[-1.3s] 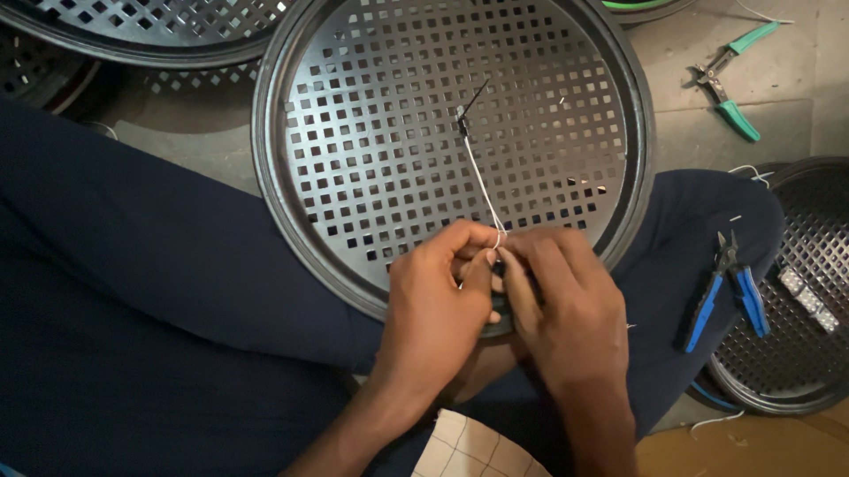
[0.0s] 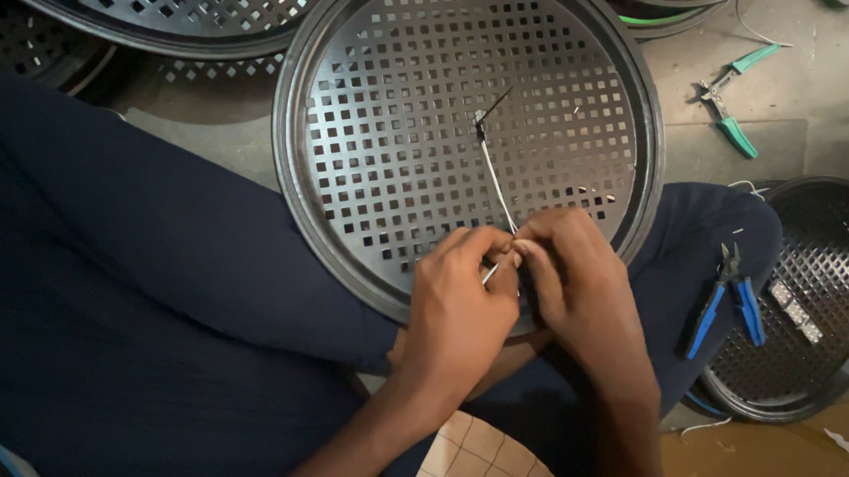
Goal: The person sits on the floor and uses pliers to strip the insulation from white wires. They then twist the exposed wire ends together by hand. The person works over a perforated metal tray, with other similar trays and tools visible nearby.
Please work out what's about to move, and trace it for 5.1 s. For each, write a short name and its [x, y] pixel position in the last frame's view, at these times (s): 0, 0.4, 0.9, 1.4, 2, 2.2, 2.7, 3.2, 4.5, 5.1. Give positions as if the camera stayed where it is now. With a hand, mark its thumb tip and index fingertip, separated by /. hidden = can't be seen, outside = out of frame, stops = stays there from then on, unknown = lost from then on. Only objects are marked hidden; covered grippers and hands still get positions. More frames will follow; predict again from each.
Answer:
left hand: [511, 259]/[510, 243] [507, 251]/[506, 243] [506, 250]/[508, 244] [506, 247]/[503, 243] [506, 251]/[503, 246] [505, 253]/[497, 249] [502, 249]/[496, 248] [512, 248]/[501, 251] [498, 246]/[497, 232] [497, 258]/[495, 245]
right hand: [524, 246]/[529, 234] [525, 244]/[527, 223] [522, 244]/[518, 209] [526, 250]/[538, 216] [526, 245]/[529, 232] [522, 252]/[526, 235] [523, 259]/[519, 236] [529, 283]/[538, 264] [517, 283]/[532, 276] [512, 276]/[525, 272]

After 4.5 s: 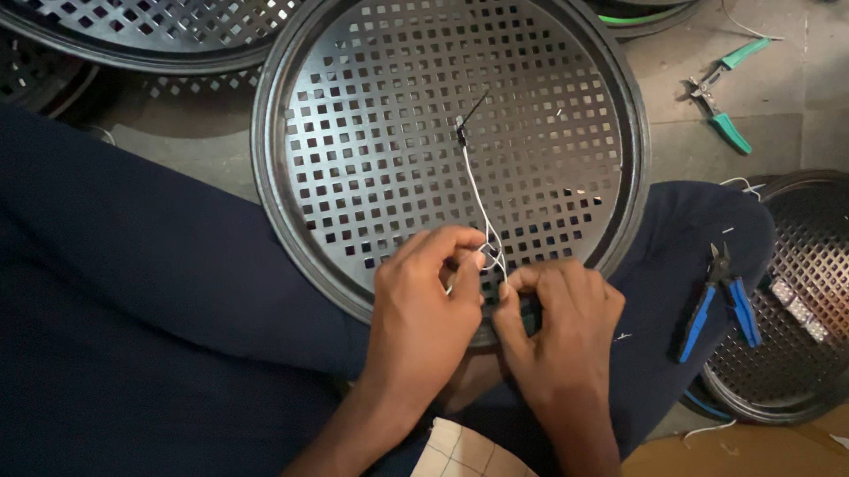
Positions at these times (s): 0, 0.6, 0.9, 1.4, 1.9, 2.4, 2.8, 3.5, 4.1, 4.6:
left hand: [478, 256]/[478, 242] [479, 268]/[477, 255] [478, 268]/[474, 256] [484, 266]/[477, 258] [485, 262]/[476, 264] [482, 254]/[480, 259] [482, 258]/[479, 256] [481, 263]/[475, 245] [493, 285]/[473, 240] [509, 329]/[506, 315]
right hand: [500, 293]/[514, 285] [495, 286]/[508, 281] [495, 282]/[507, 277] [507, 266]/[511, 262] [501, 256]/[512, 253] [494, 269]/[502, 255] [524, 263]/[528, 253] [503, 268]/[512, 262] [506, 254]/[521, 255] [499, 261]/[506, 258]

